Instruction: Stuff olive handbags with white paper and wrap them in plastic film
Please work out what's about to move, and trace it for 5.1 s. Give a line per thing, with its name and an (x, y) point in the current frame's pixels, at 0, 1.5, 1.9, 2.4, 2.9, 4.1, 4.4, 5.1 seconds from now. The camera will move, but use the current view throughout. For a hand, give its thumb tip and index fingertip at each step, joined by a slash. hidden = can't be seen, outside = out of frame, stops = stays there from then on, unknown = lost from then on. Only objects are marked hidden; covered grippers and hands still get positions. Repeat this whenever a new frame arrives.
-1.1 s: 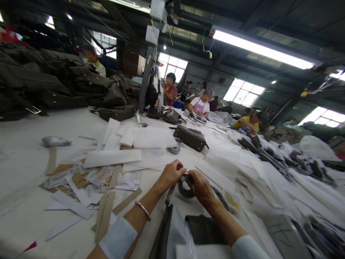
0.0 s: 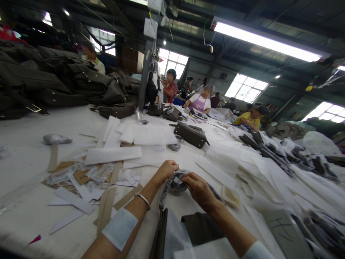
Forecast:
coiled plastic-wrapped shoulder strap: (178, 181) (190, 179) (193, 182) (189, 185) (186, 186) (197, 185) (196, 184) (202, 183)
left hand: (178, 168)/(178, 171) (191, 179)/(189, 176) (193, 184)/(192, 178) (191, 183)/(190, 177) (190, 178)/(189, 177) (193, 178)/(189, 175) (190, 177)/(187, 174) (192, 179)/(191, 178)
right hand: (185, 181)/(180, 182) (194, 174)/(191, 176) (196, 174)/(193, 176) (194, 178)/(190, 178) (191, 191)/(188, 177) outside outside (199, 181)/(202, 169)

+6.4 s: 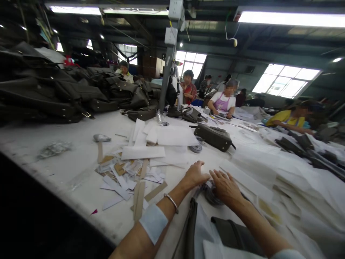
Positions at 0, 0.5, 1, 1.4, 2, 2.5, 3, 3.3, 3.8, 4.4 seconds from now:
coiled plastic-wrapped shoulder strap: (211, 191) (218, 194) stops
brown hang tag with string: hidden hidden hidden (138, 168) (139, 157) (189, 214) (198, 223) (210, 204) (216, 246) outside
left hand: (209, 177)/(205, 163) (209, 173)/(207, 162) (157, 164)/(152, 166) (142, 172)/(137, 174) (156, 141)/(151, 143) (205, 179)/(193, 179) (218, 181)/(205, 180) (201, 172)/(200, 174) (214, 197)/(212, 186) outside/(249, 248)
right hand: (218, 185)/(210, 172) (219, 223)/(216, 204) (216, 224)/(211, 213) (216, 222)/(210, 213) (217, 219)/(214, 209) (210, 211)/(202, 190) (202, 216)/(201, 204) (209, 221)/(211, 219) (220, 215)/(217, 215) (252, 215)/(239, 211)

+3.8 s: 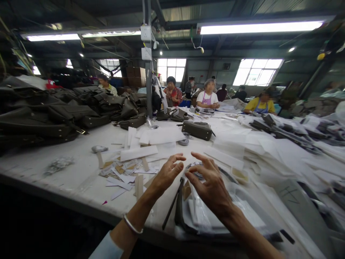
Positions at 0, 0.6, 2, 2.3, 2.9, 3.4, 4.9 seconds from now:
brown hang tag with string: (187, 190) (203, 197) (209, 192) (205, 189) (198, 184) (200, 186) (182, 171)
left hand: (184, 163)/(186, 160) (203, 203)/(207, 188) (184, 174)/(189, 173) (186, 173)/(189, 173) (181, 170)/(181, 173) (182, 165)/(180, 170) (182, 169)/(184, 168)
right hand: (188, 172)/(188, 174) (202, 165)/(199, 167) (189, 179)/(189, 181) (187, 174)/(189, 177) (189, 178)/(187, 174) (189, 173)/(189, 172) (180, 172)/(181, 170)

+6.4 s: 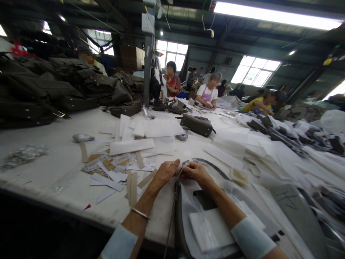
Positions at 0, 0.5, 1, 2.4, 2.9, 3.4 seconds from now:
coiled plastic-wrapped shoulder strap: (188, 163) (188, 163) (188, 163) (188, 163) (188, 163) (206, 171)
brown hang tag with string: (179, 171) (177, 171) (178, 169) (176, 169) (169, 160) hidden
left hand: (180, 160)/(177, 173) (179, 160)/(180, 171) (182, 172)/(182, 169) (172, 162)/(171, 165) (169, 153)/(165, 157) unknown
right hand: (182, 167)/(185, 170) (178, 173)/(183, 173) (179, 168)/(180, 170) (182, 177)/(180, 178) (179, 176)/(175, 169) (190, 173)/(187, 168)

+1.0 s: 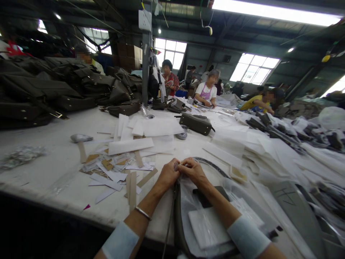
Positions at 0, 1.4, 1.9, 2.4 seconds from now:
coiled plastic-wrapped shoulder strap: (192, 162) (192, 162) (192, 162) (202, 170)
brown hang tag with string: (177, 168) (175, 168) (169, 159) hidden
left hand: (181, 170)/(182, 167) (171, 161)/(171, 164) (168, 152)/(165, 157) unknown
right hand: (178, 167)/(180, 168) (181, 176)/(180, 177) (179, 174)/(174, 167) (189, 172)/(186, 166)

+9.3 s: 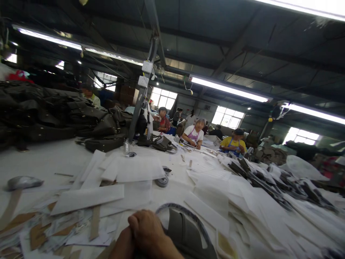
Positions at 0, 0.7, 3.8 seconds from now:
olive handbag: (181, 237) (168, 251) hidden
right hand: (134, 218)/(132, 222) (141, 217)/(136, 229) unknown

